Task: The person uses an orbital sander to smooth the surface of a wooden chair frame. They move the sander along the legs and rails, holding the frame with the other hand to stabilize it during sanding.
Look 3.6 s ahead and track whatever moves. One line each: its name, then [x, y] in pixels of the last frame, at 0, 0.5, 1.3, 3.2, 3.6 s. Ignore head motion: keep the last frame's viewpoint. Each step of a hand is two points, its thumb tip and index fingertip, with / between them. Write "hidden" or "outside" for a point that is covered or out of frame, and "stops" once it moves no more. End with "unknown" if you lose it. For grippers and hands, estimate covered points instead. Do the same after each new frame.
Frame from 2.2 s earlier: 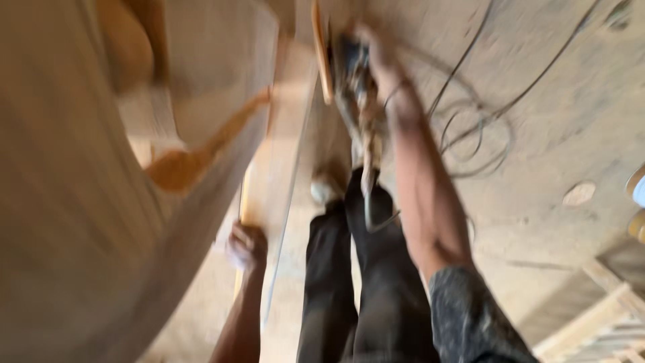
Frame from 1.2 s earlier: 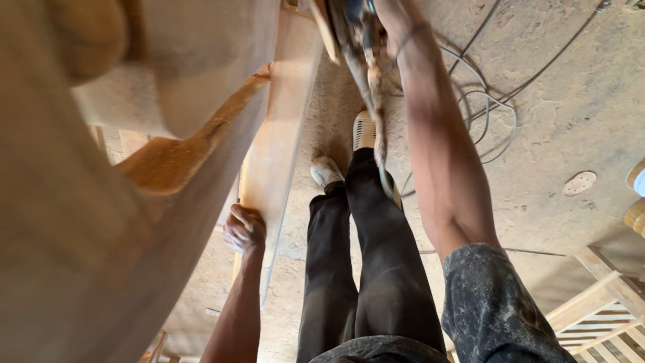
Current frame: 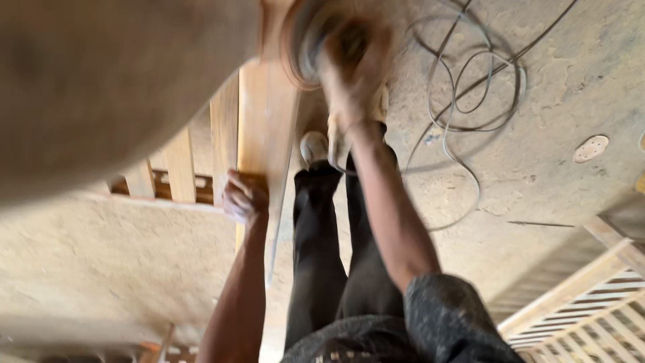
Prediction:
orbital sander with orange pad: [328, 42] hidden hidden hidden [296, 125]
left hand: [234, 169]/[242, 178] [231, 170]/[251, 183] [230, 168]/[249, 182] [235, 191]/[248, 198] [233, 189]/[246, 197]

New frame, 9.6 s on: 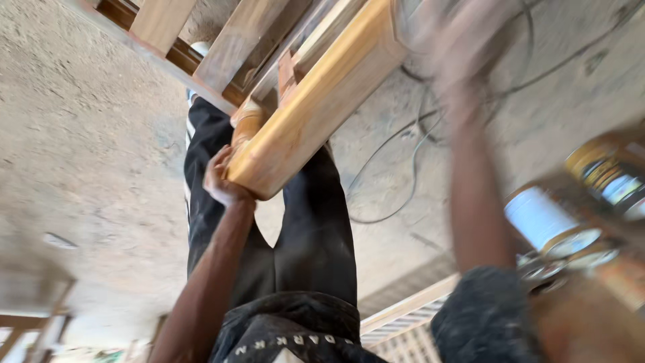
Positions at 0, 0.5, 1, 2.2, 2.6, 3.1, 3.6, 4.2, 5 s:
orbital sander with orange pad: [423, 22] outside [332, 35] outside [304, 57] outside outside [211, 131] [225, 194]
left hand: [214, 162]/[228, 148] [221, 148]/[234, 139] [234, 147]/[235, 134] [235, 153]/[237, 143] [232, 157]/[234, 146] [238, 147]/[238, 135] [248, 139]/[238, 117] [267, 131]/[258, 122] [277, 208]/[279, 199]
right hand: [407, 38]/outside outside [339, 45]/[345, 19] outside [315, 75]/[321, 39] outside outside [224, 135]/[200, 118] [231, 196]/[218, 177]

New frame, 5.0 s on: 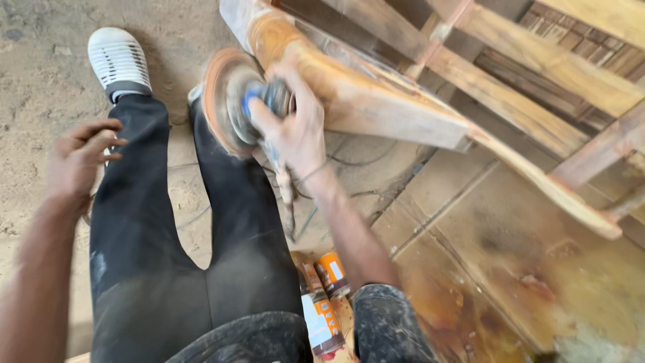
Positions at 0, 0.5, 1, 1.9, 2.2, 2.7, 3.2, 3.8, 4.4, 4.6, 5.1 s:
orbital sander with orange pad: [247, 103] [420, 137] [451, 128] [419, 103] [430, 126] [451, 119] [456, 125] [445, 108] [429, 78] [435, 97] [429, 106]
left hand: [107, 138]/[114, 130] [208, 152]/[180, 108] [301, 146]/[241, 80] [305, 143]/[255, 76] [280, 147]/[259, 86] [287, 145]/[250, 80] [298, 141]/[268, 77] [312, 136]/[271, 82] [333, 138]/[262, 73] [329, 130]/[262, 62] [325, 124]/[264, 59]
right hand: [258, 113]/[271, 86] [419, 144]/[434, 133] [457, 120]/[465, 121] [414, 112]/[431, 100] [429, 128]/[440, 122] [456, 108]/[462, 103] [463, 124]/[472, 115] [448, 97]/[449, 88] [430, 80]/[448, 58] [438, 82]/[442, 74] [434, 107]/[446, 102]

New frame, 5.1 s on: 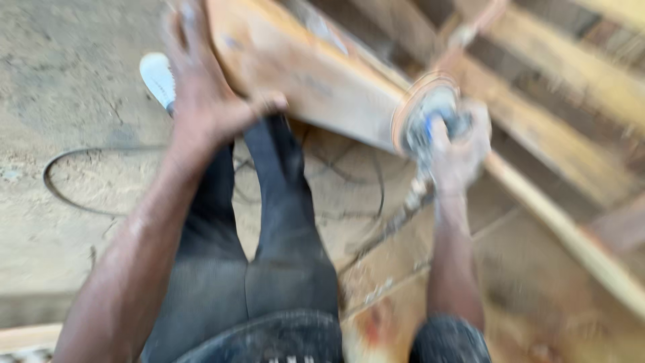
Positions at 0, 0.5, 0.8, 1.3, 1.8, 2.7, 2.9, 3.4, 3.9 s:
orbital sander with orange pad: [433, 121] [465, 141] [383, 119] [461, 151] [369, 77] [386, 67] [405, 106] [387, 78] [387, 103]
left hand: [283, 116]/[193, 8] [255, 120]/[164, 8] [209, 111]/[140, 31] [126, 32]/[131, 13] [159, 10]/[167, 0] [182, 31]/[179, 3] [186, 28]/outside [179, 32]/[181, 1] [180, 39]/[176, 1]
right hand: [439, 124]/[456, 119] [469, 124]/[484, 123] [388, 137]/[408, 120] [461, 148]/[477, 140] [374, 84]/[382, 53] [391, 52]/[397, 32] [395, 111]/[409, 86] [391, 68]/[403, 42] [379, 111]/[403, 88]

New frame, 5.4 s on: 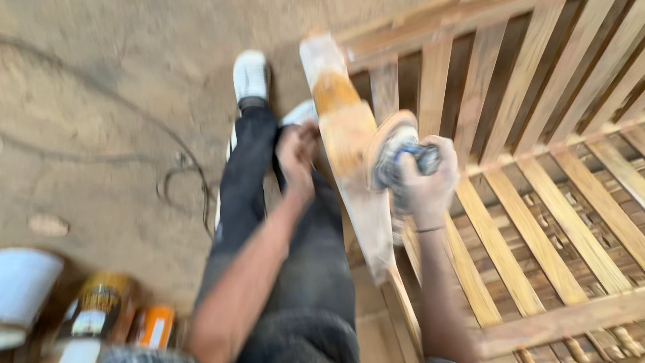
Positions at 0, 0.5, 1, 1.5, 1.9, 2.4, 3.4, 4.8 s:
orbital sander with orange pad: [401, 156] [389, 177] [418, 142] [411, 112] [384, 99] [409, 192] [387, 222] [375, 179]
left hand: [300, 132]/[306, 116] [327, 160]/[337, 147] [352, 186]/[349, 180] [353, 189]/[353, 187] [349, 193]/[361, 191] [345, 188]/[361, 191] [264, 146]/[264, 135] [341, 175]/[358, 160]
right hand: [403, 156]/[417, 144] [395, 182]/[413, 162] [415, 130]/[417, 119] [410, 96]/[408, 91] [400, 95]/[412, 75] [405, 200]/[421, 184] [384, 226]/[402, 219] [375, 187]/[383, 168]

